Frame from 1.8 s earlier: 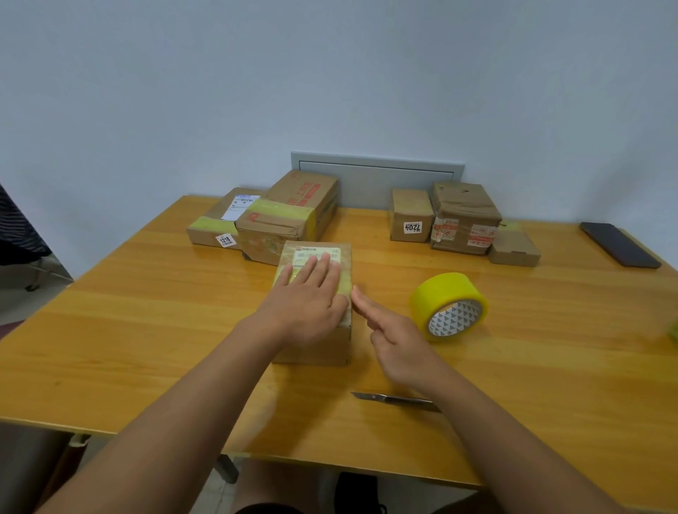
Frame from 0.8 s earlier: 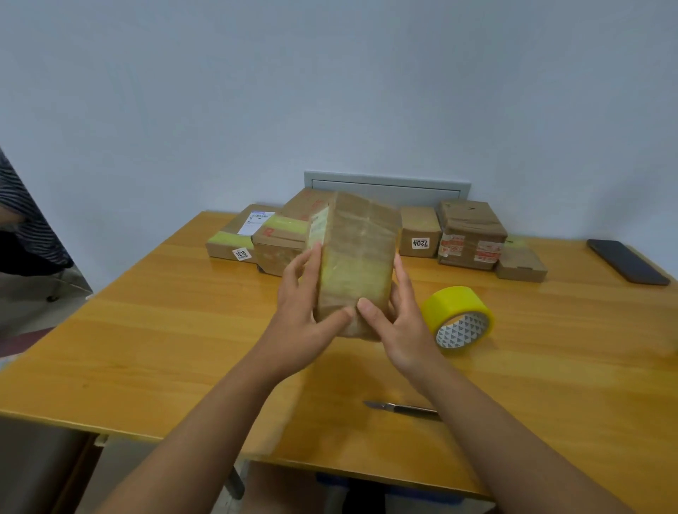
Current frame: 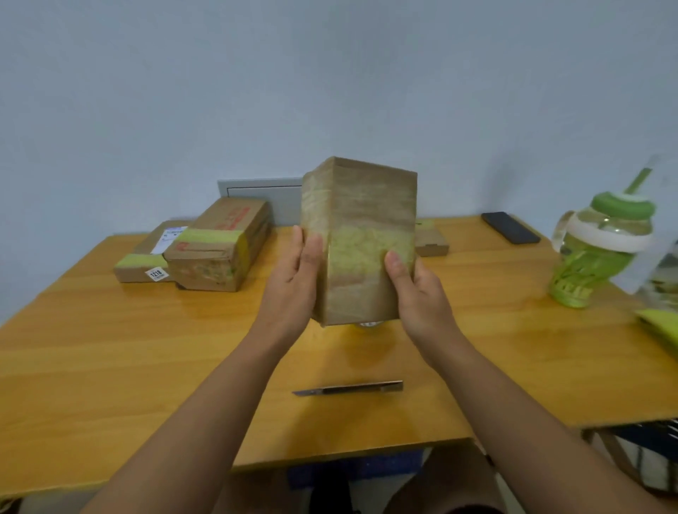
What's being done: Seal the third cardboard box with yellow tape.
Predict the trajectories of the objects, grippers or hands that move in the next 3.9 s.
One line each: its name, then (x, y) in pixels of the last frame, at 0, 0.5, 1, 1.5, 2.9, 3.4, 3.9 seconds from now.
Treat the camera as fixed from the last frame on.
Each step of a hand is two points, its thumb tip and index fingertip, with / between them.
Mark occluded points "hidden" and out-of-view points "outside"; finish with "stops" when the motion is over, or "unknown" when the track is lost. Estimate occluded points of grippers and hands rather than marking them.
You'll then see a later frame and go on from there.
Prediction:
medium cardboard box with yellow tape and white label: (359, 242) (391, 276) (351, 279) (373, 273) (295, 240) (282, 248) (283, 227)
left hand: (323, 230)/(306, 223) (389, 285)/(354, 243) (345, 291)/(309, 251) (361, 291)/(323, 242) (274, 227)/(273, 229) (283, 257)/(286, 230) (301, 254)/(300, 219)
right hand: (391, 253)/(378, 247) (397, 291)/(398, 263) (369, 295)/(370, 251) (413, 282)/(383, 268) (304, 270)/(310, 219) (305, 250)/(307, 227) (340, 238)/(338, 222)

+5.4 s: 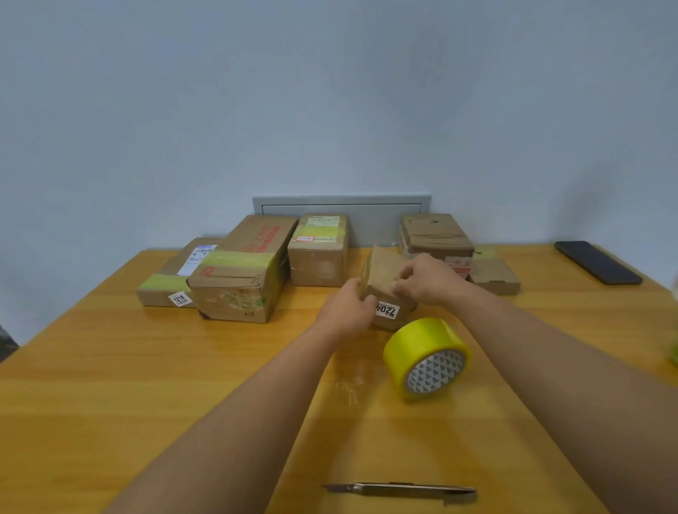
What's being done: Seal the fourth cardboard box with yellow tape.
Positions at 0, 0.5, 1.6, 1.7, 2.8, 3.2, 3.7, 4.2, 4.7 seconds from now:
small cardboard box labeled 7204: (389, 288) (372, 263) (270, 376) (283, 375) stops
yellow tape roll: (426, 358) (426, 358) (426, 358) (426, 358) (430, 316) (418, 313) (376, 293) (398, 319) (390, 329)
left hand: (373, 295)/(360, 277) (362, 285)/(346, 251) (282, 408)/(286, 349) (286, 415)/(285, 361) (352, 348)/(360, 342) (343, 313)/(364, 305) (322, 318)/(333, 313) (282, 301)/(291, 298) (282, 320)/(283, 313)
right hand: (392, 285)/(400, 289) (374, 281)/(382, 245) (362, 344)/(363, 302) (375, 372)/(373, 317) (410, 360)/(399, 286) (402, 350)/(404, 274) (354, 318)/(372, 253) (372, 334)/(372, 274) (360, 341)/(365, 279)

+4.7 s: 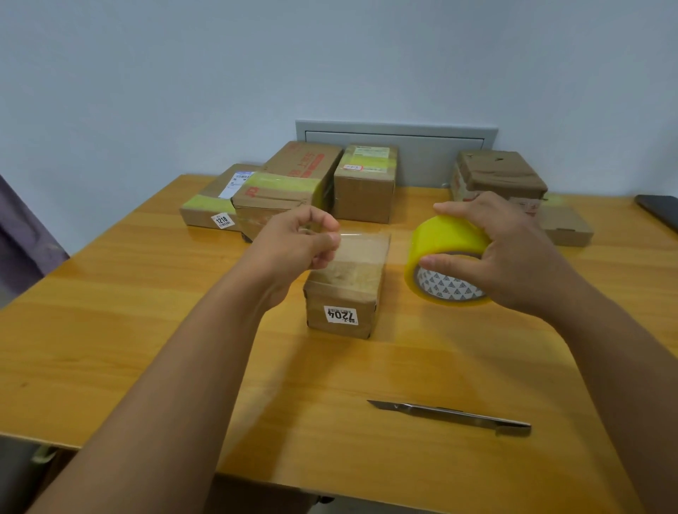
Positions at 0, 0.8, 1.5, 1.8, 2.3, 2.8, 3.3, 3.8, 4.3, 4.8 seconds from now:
small cardboard box labeled 7204: (347, 285) (347, 285) (347, 285) (345, 283) (345, 286) (350, 286) (348, 286) (344, 286) (370, 279) (367, 276)
yellow tape roll: (451, 261) (436, 283) (430, 294) (429, 297) (421, 301) (423, 302) (421, 302) (421, 296) (409, 231) (391, 226)
left hand: (335, 240)/(337, 232) (326, 246)/(313, 228) (327, 254)/(313, 238) (328, 257)/(313, 240) (343, 253)/(342, 229) (380, 307)/(372, 247) (378, 309)/(356, 248) (378, 300)/(350, 246) (373, 267)/(355, 229) (398, 296)/(347, 234)
right hand: (430, 261)/(433, 200) (410, 272)/(418, 225) (400, 279)/(410, 233) (399, 281)/(409, 238) (400, 289)/(406, 245) (402, 293)/(412, 248) (407, 298)/(410, 250) (418, 297)/(414, 240) (412, 262)/(428, 226) (391, 269)/(418, 212)

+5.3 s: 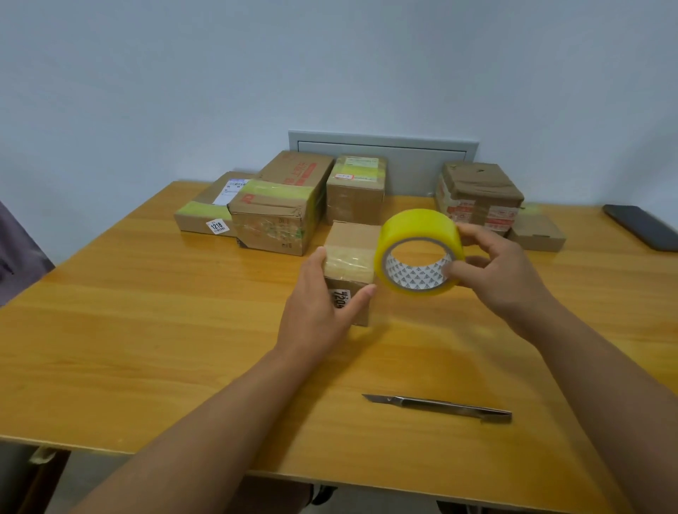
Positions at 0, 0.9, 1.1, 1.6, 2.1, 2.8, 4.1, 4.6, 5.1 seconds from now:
small cardboard box labeled 7204: (349, 272) (352, 272) (350, 272) (351, 272) (350, 267) (373, 277) (364, 278) stops
yellow tape roll: (420, 252) (420, 265) (418, 267) (416, 274) (410, 260) (378, 231) (439, 278) (432, 286) (431, 288)
left hand: (371, 286)/(320, 243) (386, 296)/(369, 237) (386, 305)/(374, 233) (387, 298)/(377, 233) (381, 294)/(366, 233) (404, 318)/(353, 249) (391, 305)/(331, 250) (397, 302)/(347, 255) (398, 319)/(385, 238)
right hand: (442, 268)/(442, 225) (434, 286)/(444, 237) (433, 290)/(442, 245) (426, 297)/(434, 257) (426, 279)/(438, 233) (380, 274)/(397, 244) (456, 290)/(457, 232) (448, 296)/(452, 239) (448, 299)/(450, 242)

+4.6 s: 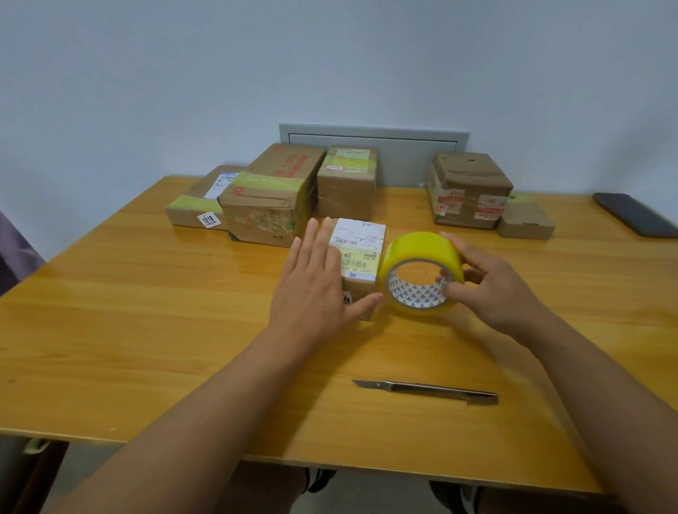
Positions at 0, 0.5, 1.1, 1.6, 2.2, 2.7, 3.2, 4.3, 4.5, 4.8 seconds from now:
small cardboard box labeled 7204: (353, 267) (355, 266) (354, 267) (352, 268) (375, 263) (367, 273) (364, 272) (361, 272) (361, 273) (354, 274)
yellow tape roll: (421, 273) (419, 276) (417, 278) (416, 278) (402, 223) (375, 223) (433, 243) (433, 249) (434, 251) (427, 258)
left hand: (385, 289)/(337, 245) (387, 307)/(374, 227) (386, 304)/(373, 229) (386, 307)/(384, 235) (394, 281)/(367, 233) (396, 295)/(346, 256) (393, 290)/(341, 251) (394, 284)/(379, 232) (396, 282)/(381, 232) (391, 280)/(376, 227)
right hand: (437, 284)/(440, 227) (437, 287)/(438, 230) (435, 290)/(437, 232) (432, 290)/(436, 235) (402, 272)/(419, 222) (379, 262)/(392, 234) (449, 258)/(448, 213) (452, 264)/(450, 211) (443, 274)/(454, 215) (427, 287)/(438, 254)

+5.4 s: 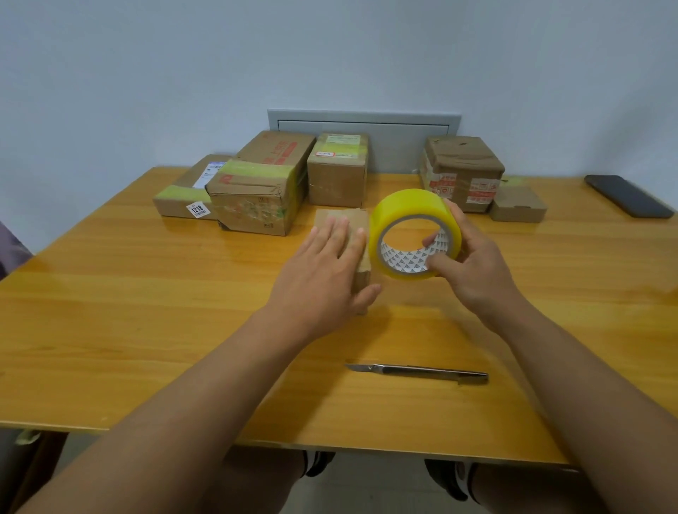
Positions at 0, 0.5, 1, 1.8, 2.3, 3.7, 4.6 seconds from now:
small cardboard box labeled 7204: (342, 260) (341, 259) (356, 263) (336, 252) (336, 255) (339, 255) (358, 241)
yellow tape roll: (414, 235) (415, 238) (375, 211) (374, 218) (408, 249) (404, 255) (375, 200)
left hand: (381, 278)/(362, 216) (381, 276)/(367, 216) (360, 262)/(352, 235) (364, 288)/(307, 230) (361, 281)/(297, 223) (372, 287)/(357, 220) (384, 265)/(350, 218)
right hand: (426, 256)/(439, 197) (424, 258)/(450, 199) (368, 256)/(396, 213) (375, 254)/(394, 218) (417, 259)/(421, 216) (415, 263)/(419, 214) (393, 252)/(409, 197)

